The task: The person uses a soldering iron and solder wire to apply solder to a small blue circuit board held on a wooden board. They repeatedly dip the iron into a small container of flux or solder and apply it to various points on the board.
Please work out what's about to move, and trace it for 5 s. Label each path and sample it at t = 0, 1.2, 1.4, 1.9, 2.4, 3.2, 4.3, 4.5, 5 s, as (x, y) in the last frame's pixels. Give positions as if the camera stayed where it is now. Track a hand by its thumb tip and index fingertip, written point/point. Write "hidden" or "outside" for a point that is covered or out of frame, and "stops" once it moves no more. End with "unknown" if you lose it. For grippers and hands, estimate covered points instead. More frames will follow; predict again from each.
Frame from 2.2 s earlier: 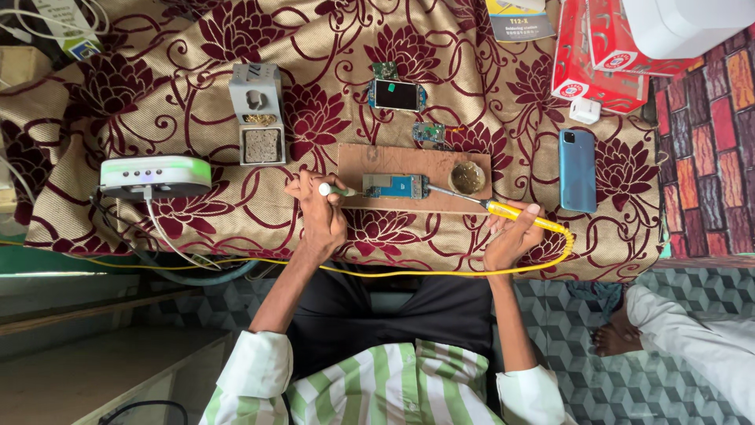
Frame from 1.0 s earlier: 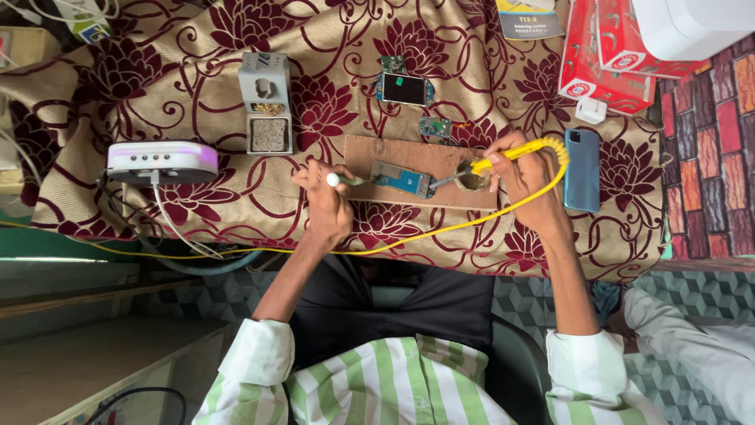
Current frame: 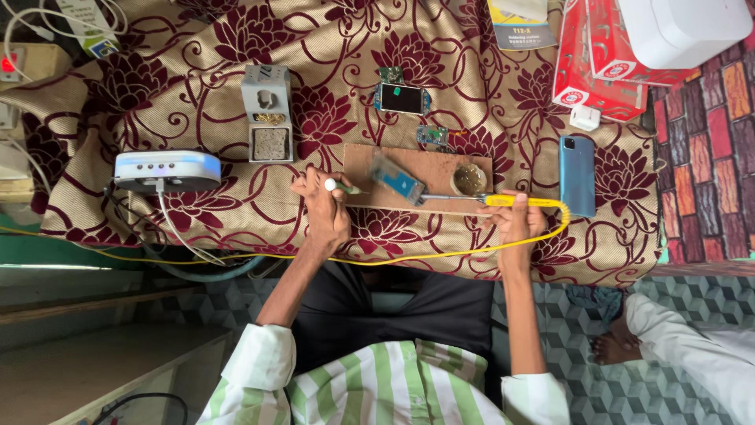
yellow soldering iron: (493, 199) (488, 186) (485, 185) (487, 189) (522, 194) (492, 211) stops
green tool with white cap: (339, 187) (355, 156) (344, 167) (338, 179) stops
left hand: (339, 189)/(348, 190) (352, 171)/(355, 157) (344, 174)/(350, 167) (338, 179)/(341, 182) stops
right hand: (522, 197)/(505, 193) (518, 176)/(497, 179) (514, 176)/(494, 178) (522, 182)/(500, 179) (574, 199)/(541, 191) (537, 220)/(508, 210) (532, 213)/(505, 208) (530, 205)/(504, 202) (534, 216)/(506, 209)

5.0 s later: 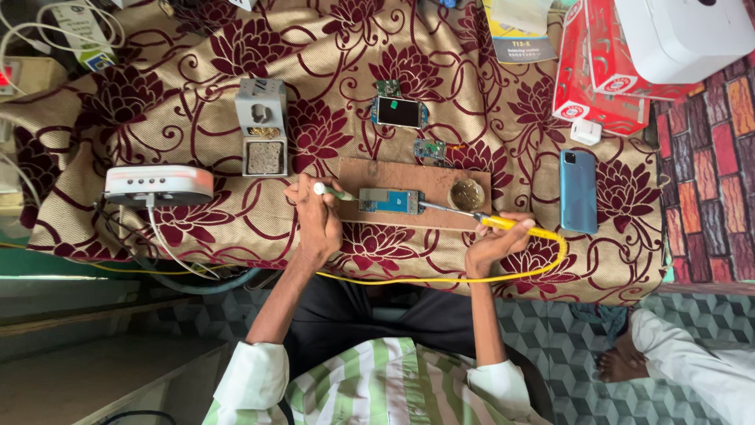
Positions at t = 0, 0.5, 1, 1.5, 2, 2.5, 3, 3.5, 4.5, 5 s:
yellow soldering iron: (487, 220) (480, 228) (504, 226) (486, 228) (526, 234) (517, 226) (518, 246) (485, 237) (471, 202) (472, 226)
right hand: (532, 227)/(504, 219) (519, 235)/(497, 226) (551, 241)/(521, 230) (529, 238)/(504, 228) (567, 259)/(545, 247) (556, 242)/(533, 233) (562, 258)/(532, 249) (527, 247)/(502, 240) (487, 202)/(481, 207) (490, 222)/(486, 235)

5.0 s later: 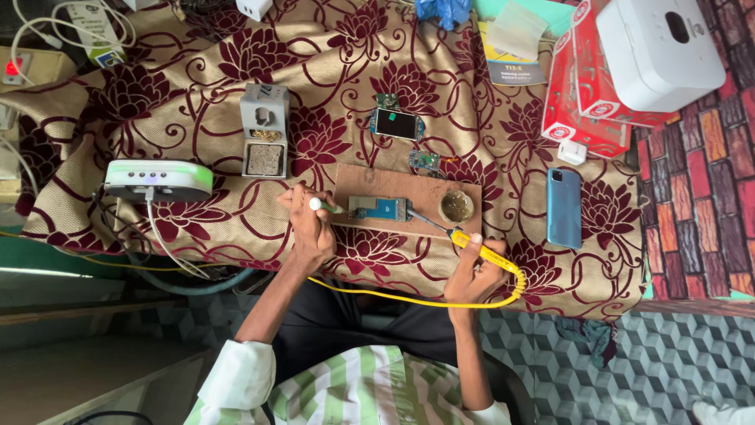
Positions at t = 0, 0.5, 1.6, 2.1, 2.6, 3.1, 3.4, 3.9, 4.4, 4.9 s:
yellow soldering iron: (459, 238) (461, 243) (478, 250) (468, 243) (474, 237) (476, 237) (477, 229) (472, 229) (470, 233) (464, 231)
green tool with white cap: (324, 207) (327, 201) (333, 198) (331, 198) (335, 199) (348, 205) (349, 212) (344, 200) (335, 194) (337, 193)
left hand: (320, 206)/(330, 204) (325, 202)/(330, 201) (333, 198)/(339, 198) (330, 198)/(337, 201) (333, 202)/(340, 201) (344, 218)/(351, 201) (344, 215)/(355, 204) (342, 203)/(347, 195) (337, 195)/(340, 198) (338, 197)/(342, 196)
right hand: (475, 235)/(471, 247) (486, 242)/(471, 246) (507, 257)/(488, 256) (493, 245)/(481, 248) (512, 227)/(483, 237) (513, 230)/(489, 235) (508, 222)/(486, 227) (498, 220)/(485, 227) (489, 230)/(480, 233) (482, 223)/(476, 240)

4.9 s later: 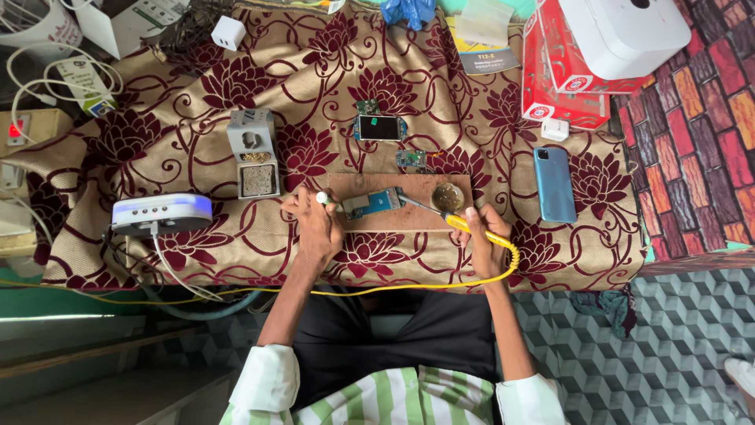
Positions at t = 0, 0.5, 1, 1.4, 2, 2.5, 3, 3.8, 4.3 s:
yellow soldering iron: (454, 221) (458, 228) (489, 227) (470, 236) (474, 218) (469, 221) (459, 208) (465, 224) (455, 226)
green tool with white cap: (329, 202) (331, 202) (332, 201) (333, 202) (332, 203) (330, 200) (333, 197) (334, 197) (348, 207)
right hand: (470, 211)/(468, 228) (473, 221)/(478, 237) (498, 240)/(502, 226) (484, 242)/(478, 232) (497, 221)/(483, 216) (490, 221)/(476, 221) (478, 203)/(465, 201) (487, 219)/(474, 219) (472, 228)/(464, 224)

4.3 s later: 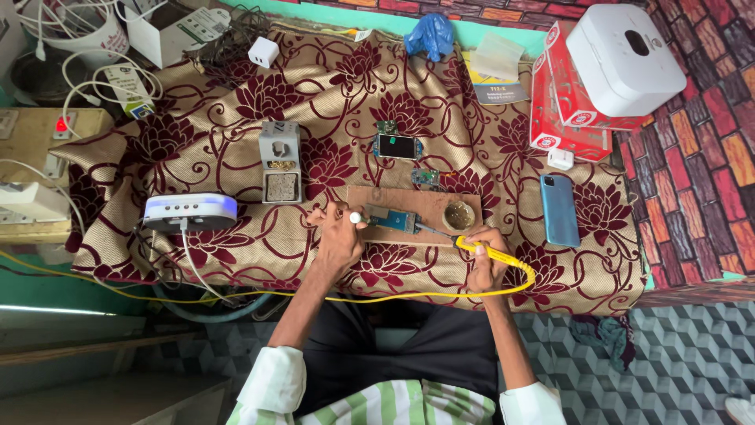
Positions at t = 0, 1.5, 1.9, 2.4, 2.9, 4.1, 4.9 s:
yellow soldering iron: (464, 242) (479, 255) (476, 256) (472, 253) (472, 247) (462, 222) (506, 251)
green tool with white cap: (360, 218) (340, 206) (344, 207) (347, 211) (346, 210) (360, 216) (349, 215)
left hand: (354, 223)/(361, 214) (341, 210)/(345, 205) (344, 213)/(348, 210) (345, 218)/(350, 212) (346, 221)/(351, 209) (357, 223)/(362, 214) (350, 218)/(354, 215)
right hand: (479, 244)/(472, 241) (505, 256)/(488, 258) (499, 260)/(489, 262) (496, 252)/(478, 265) (492, 248)/(484, 246) (475, 211)/(499, 221) (535, 250)/(528, 249)

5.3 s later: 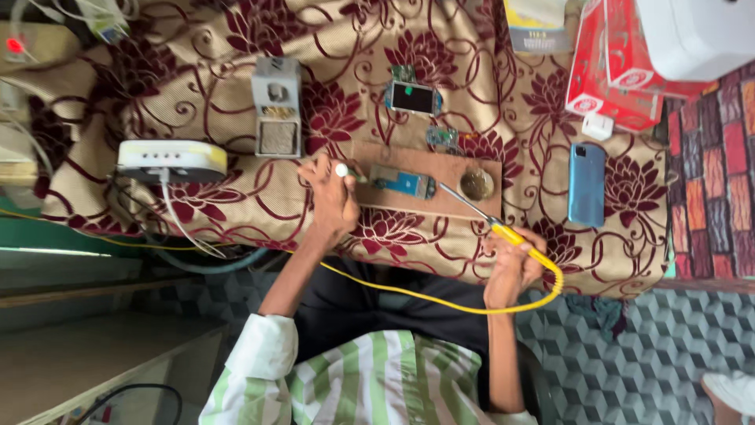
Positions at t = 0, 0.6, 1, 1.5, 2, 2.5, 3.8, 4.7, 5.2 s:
yellow soldering iron: (499, 228) (493, 228) (488, 217) (493, 217) (509, 226) (516, 208) (487, 221) (476, 189) (495, 210)
right hand: (527, 243)/(519, 231) (523, 237)/(513, 229) (514, 220)/(507, 216) (524, 225)/(513, 221) (552, 233)/(525, 229) (552, 218)/(527, 214) (523, 228)/(507, 223) (508, 184)/(492, 187) (538, 203)/(511, 211)

